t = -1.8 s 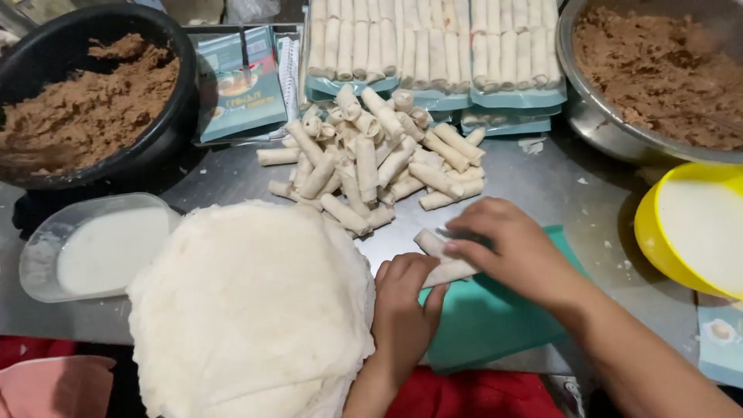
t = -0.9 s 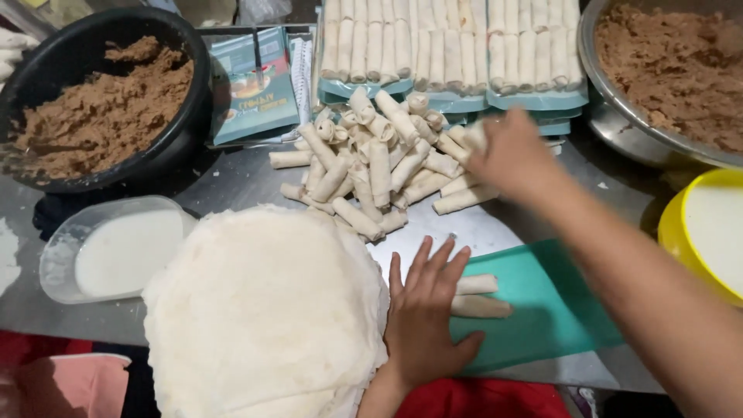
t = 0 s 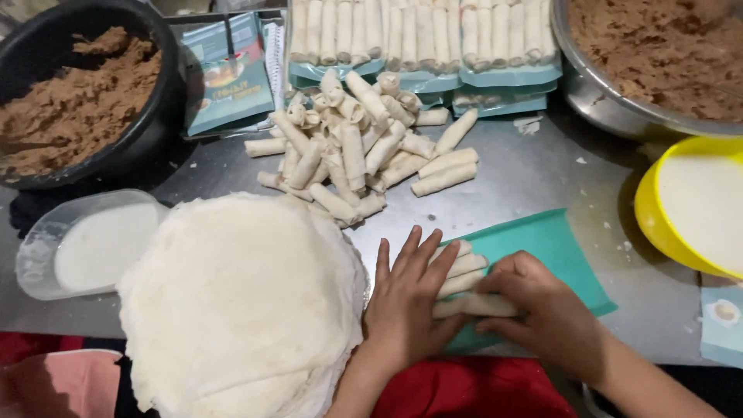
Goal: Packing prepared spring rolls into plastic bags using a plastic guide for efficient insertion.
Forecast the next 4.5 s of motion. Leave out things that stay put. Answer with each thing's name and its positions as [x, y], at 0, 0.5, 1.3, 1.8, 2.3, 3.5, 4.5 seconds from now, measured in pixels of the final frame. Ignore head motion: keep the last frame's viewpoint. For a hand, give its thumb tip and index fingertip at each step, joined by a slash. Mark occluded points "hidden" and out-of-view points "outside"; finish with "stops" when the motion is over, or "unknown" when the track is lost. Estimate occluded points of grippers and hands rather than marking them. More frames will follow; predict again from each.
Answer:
green plastic guide sheet: [522, 269] [522, 269] [509, 283] [496, 280] [473, 273] stops
bunch of spring rolls: [462, 258] [461, 260] [461, 260] [443, 253] [390, 261] stops
bunch of spring rolls: [476, 305] [479, 316] [479, 316] [459, 302] [408, 308] stops
bunch of spring rolls: [446, 172] [437, 176] [548, 254] [535, 210] [471, 167] [460, 247] [460, 247]
left hand: [464, 317]/[456, 246] [480, 347]/[465, 247] [372, 295]/[371, 235] [497, 324]/[400, 226] [477, 324]/[418, 226] [475, 328]/[434, 261] [481, 310]/[458, 234]
right hand: [478, 326]/[474, 293] [450, 178]/[446, 146] [547, 264]/[519, 236] [516, 229]/[501, 209] [498, 172]/[478, 157] [364, 241]/[369, 207] [500, 297]/[504, 295]

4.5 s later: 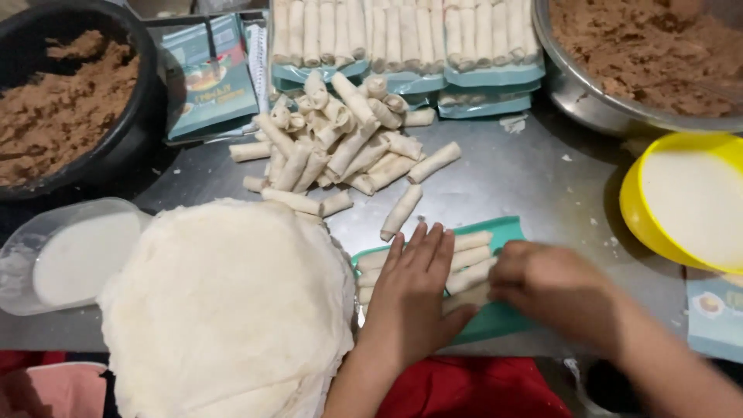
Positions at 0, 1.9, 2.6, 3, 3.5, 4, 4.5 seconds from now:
printed plastic bag: [211, 81] [211, 81] [212, 71] [295, 118] [506, 295] [549, 275] [510, 237]
left hand: [474, 310]/[450, 233] [469, 242]/[468, 225] [196, 128]/[201, 125] [325, 152]/[338, 145] [503, 297]/[492, 338] [526, 322]/[544, 277] [533, 310]/[576, 250]
right hand: [494, 296]/[497, 293] [535, 256]/[528, 214] [524, 255]/[510, 227] [513, 254]/[496, 249] [503, 317]/[498, 327] [565, 340]/[550, 302] [535, 319]/[527, 304]

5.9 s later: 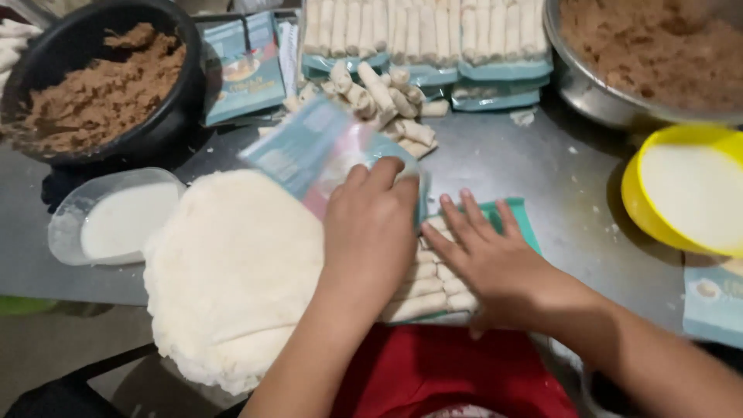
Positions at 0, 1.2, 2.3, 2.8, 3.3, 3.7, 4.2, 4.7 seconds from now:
green plastic guide sheet: [493, 238] hidden [552, 300] [543, 229] [515, 185] [498, 158] stops
printed plastic bag: [331, 163] [442, 235] [470, 244] [528, 261] [509, 252] [467, 253] [450, 256] [434, 257]
left hand: [405, 212]/[408, 193] [523, 281]/[562, 218] [541, 318]/[544, 301] [527, 284]/[511, 232] [519, 201]/[480, 188] [516, 308]/[508, 264] [444, 338]/[466, 319] [439, 349]/[445, 353]
right hand: [474, 343]/[426, 228] [522, 324]/[530, 241] [539, 344]/[541, 318] [552, 207]/[571, 220] unknown

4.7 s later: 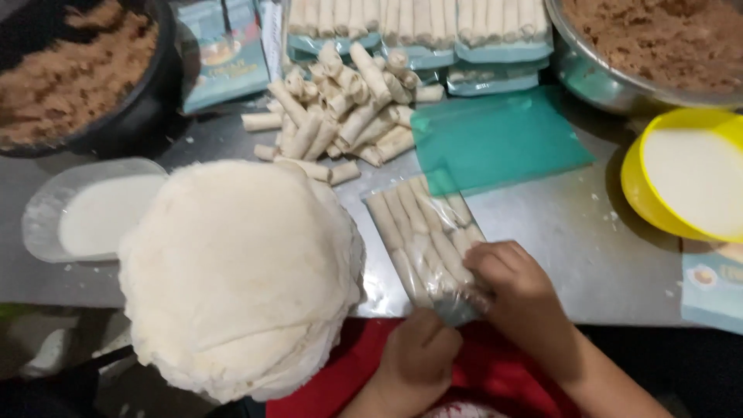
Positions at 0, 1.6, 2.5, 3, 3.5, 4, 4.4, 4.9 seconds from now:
green plastic guide sheet: [497, 142] [497, 142] [461, 196] [472, 243] [484, 247] stops
printed plastic bag: [427, 246] outside outside stops
bunch of spring rolls: hidden hidden hidden [507, 136] [440, 247] [438, 232] [440, 238] [440, 238]
left hand: [434, 339]/[441, 343] [480, 231]/[473, 193] [472, 247]/[458, 189] [459, 289]/[417, 199] [443, 266]/[426, 222] [445, 270]/[414, 198] [451, 284]/[422, 206] [447, 292]/[432, 221]
right hand: [452, 291]/[463, 264] outside [334, 115]/[317, 54] [497, 174]/[501, 150] [458, 265]/[453, 228] [470, 243]/[470, 226] [544, 238]/[553, 210] [533, 173]/[540, 154]

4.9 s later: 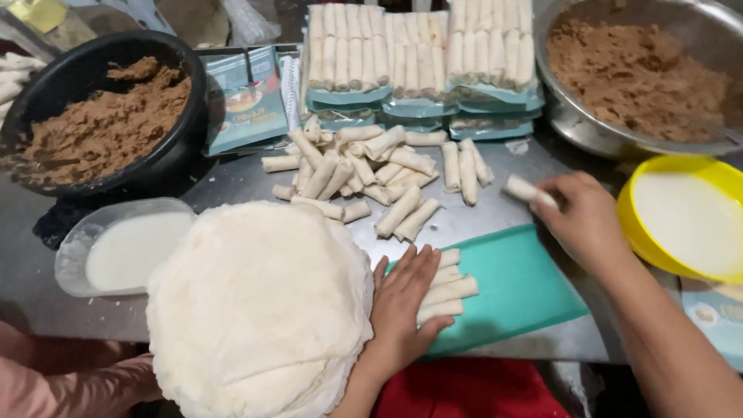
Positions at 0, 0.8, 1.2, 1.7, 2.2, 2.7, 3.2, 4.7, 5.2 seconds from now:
bunch of spring rolls: [446, 274] [446, 274] [446, 274] [446, 274] [421, 275] [394, 265] stops
left hand: [454, 325]/[439, 256] [467, 322]/[443, 257] [473, 332]/[451, 254] [464, 337]/[430, 251] [433, 294]/[378, 246] [484, 330]/[429, 248] [480, 337]/[436, 248] [460, 292]/[456, 288] [488, 315]/[470, 247]
right hand: [533, 211]/[538, 194] [471, 264]/[475, 250] [487, 330]/[487, 325] [523, 246]/[521, 220] [462, 265]/[453, 253] [484, 247]/[481, 233] [494, 275]/[494, 263] [515, 315]/[506, 300] [450, 177]/[443, 156]

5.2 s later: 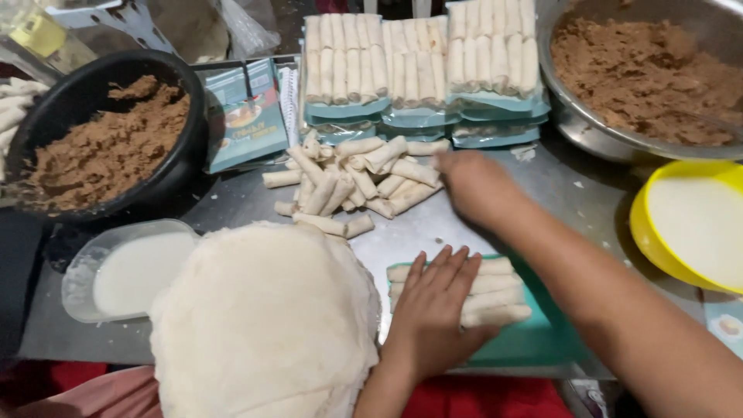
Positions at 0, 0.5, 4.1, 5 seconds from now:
printed plastic bag: [246, 118] [246, 118] [492, 262] [487, 237]
left hand: [498, 330]/[476, 259] [497, 327]/[478, 254] [531, 295]/[530, 295] [553, 311]/[562, 254]
right hand: [454, 184]/[446, 162] [461, 222]/[461, 208] [531, 314]/[559, 276] [549, 301]/[526, 265]

